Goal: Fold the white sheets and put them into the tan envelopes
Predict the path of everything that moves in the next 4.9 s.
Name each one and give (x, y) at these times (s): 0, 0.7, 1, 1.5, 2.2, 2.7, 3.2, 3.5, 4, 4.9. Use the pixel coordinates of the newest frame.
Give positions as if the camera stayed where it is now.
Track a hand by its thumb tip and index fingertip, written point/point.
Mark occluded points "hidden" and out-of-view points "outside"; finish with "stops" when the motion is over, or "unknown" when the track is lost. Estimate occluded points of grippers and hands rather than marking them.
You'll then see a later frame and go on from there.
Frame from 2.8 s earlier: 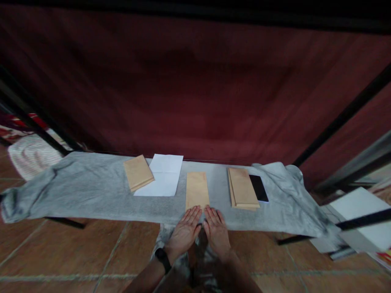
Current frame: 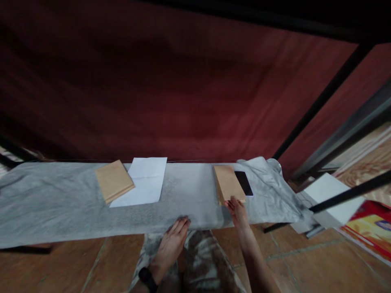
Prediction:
white paper sheet: (144, 181) (144, 181) (142, 180) (143, 179) (178, 196) (182, 198) (181, 195) (181, 192) stops
left hand: (182, 234)/(190, 224) (158, 207)/(152, 199) (155, 204)/(154, 200) (149, 199)/(146, 205) (191, 225)/(194, 221) (187, 224)/(186, 213) (187, 221)/(188, 209) (187, 217)/(188, 205) (184, 218)/(182, 202) (178, 211)/(176, 200)
right hand: (231, 196)/(232, 201) (214, 212)/(214, 214) (206, 214)/(203, 213) (207, 213)/(204, 212) (201, 209)/(198, 212) (199, 208)/(197, 206) (201, 205)/(202, 197) (184, 203)/(183, 196) (192, 203)/(194, 192) (188, 207)/(190, 195)

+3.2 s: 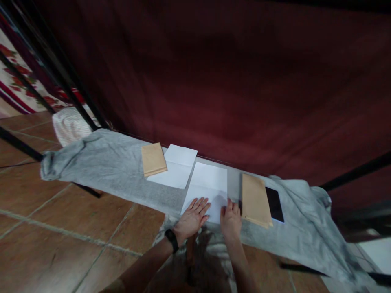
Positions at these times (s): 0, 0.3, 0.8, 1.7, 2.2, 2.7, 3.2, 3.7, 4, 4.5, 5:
left hand: (208, 218)/(211, 206) (208, 214)/(211, 202) (205, 214)/(206, 197) (201, 205)/(201, 193) (209, 183)/(207, 175) (205, 176)/(205, 168) (209, 174)/(204, 165) (208, 174)/(204, 165) (207, 182)/(205, 174) (201, 220)/(206, 204) (187, 211)/(202, 207)
right hand: (224, 207)/(226, 200) (209, 199)/(208, 192) (215, 202)/(219, 192) (211, 204)/(215, 194) (212, 202)/(215, 192) (209, 176)/(210, 170) (220, 174)/(224, 168) (213, 198)/(215, 189) (213, 200)/(217, 191) (215, 201)/(218, 192) (213, 205)/(215, 195)

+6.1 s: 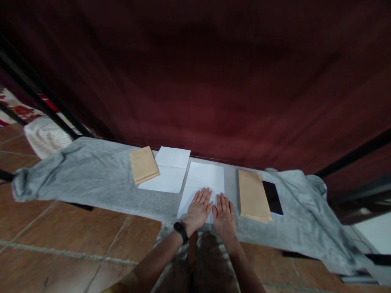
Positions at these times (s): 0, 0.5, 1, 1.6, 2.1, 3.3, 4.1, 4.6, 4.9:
white paper sheet: (203, 189) (203, 189) (203, 189) (203, 189) (203, 190) (207, 197) stops
left hand: (210, 205)/(210, 193) (208, 183)/(205, 174) (209, 172)/(205, 164) (198, 217)/(200, 202) (187, 224)/(194, 212) (188, 192)/(185, 181) (203, 200)/(206, 188) (200, 193)/(199, 182) (196, 194)/(193, 183)
right hand: (215, 209)/(218, 197) (216, 208)/(218, 196) (215, 208)/(218, 195) (215, 208)/(218, 196) (216, 212)/(217, 200) (226, 212)/(224, 212) (204, 196)/(204, 187) (210, 191)/(214, 182) (217, 194)/(223, 185)

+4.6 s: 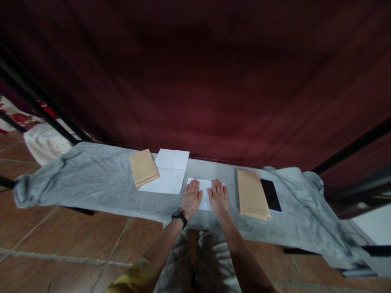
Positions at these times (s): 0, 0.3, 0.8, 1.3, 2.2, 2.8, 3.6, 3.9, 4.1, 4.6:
white paper sheet: (205, 195) (206, 195) (205, 195) (204, 194) (210, 184) (205, 199) stops
left hand: (200, 193)/(199, 183) (196, 194)/(193, 184) (195, 198)/(191, 187) (189, 204)/(185, 194) (195, 192)/(193, 186) (189, 200)/(191, 185) (203, 198)/(200, 187) (200, 199)/(195, 188) (199, 200)/(195, 188) (197, 201)/(192, 189)
right hand: (210, 191)/(213, 182) (216, 193)/(222, 184) (204, 204)/(207, 193) (214, 207)/(220, 196) (221, 193)/(213, 187) (223, 206)/(227, 194) (210, 197)/(211, 187) (218, 197)/(222, 188) (213, 199)/(215, 188) (213, 204)/(216, 193)

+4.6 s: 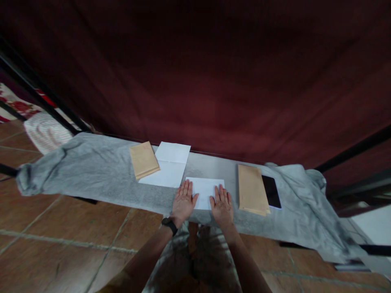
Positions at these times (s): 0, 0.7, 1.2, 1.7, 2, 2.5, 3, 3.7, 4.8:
white paper sheet: (204, 194) (204, 194) (204, 194) (213, 193) (215, 195) (215, 195) (210, 199) stops
left hand: (196, 195)/(191, 183) (204, 204)/(205, 193) unknown
right hand: (212, 199)/(216, 188) (213, 199)/(217, 188) (213, 199)/(217, 188) (217, 208)/(217, 196) (222, 212)/(230, 199) (220, 214)/(219, 202) (203, 200)/(204, 190) (217, 208)/(217, 195) (227, 215)/(225, 203)

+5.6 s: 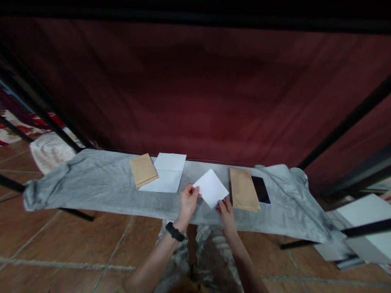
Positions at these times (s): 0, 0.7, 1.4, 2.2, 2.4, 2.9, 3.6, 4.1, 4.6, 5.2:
white paper sheet: (211, 188) (203, 197) (202, 195) (204, 197) (204, 197) (202, 197) stops
tan envelope: (144, 169) (144, 169) (144, 169) (144, 169) (144, 169) (144, 169) (144, 169) (143, 168) (143, 168) (162, 183)
left hand: (198, 187)/(199, 191) (189, 203)/(190, 197) (200, 202)/(200, 191) (201, 204)/(200, 193) (202, 205)/(203, 194) (195, 201)/(197, 191) (176, 192)/(176, 186) (153, 180)/(151, 175) (149, 181)/(152, 180) (172, 199)/(175, 196)
right hand: (222, 203)/(223, 196) (216, 201)/(215, 192) (203, 200)/(206, 191) (210, 203)/(214, 193) (209, 199)/(212, 191) (201, 198)/(203, 189) stops

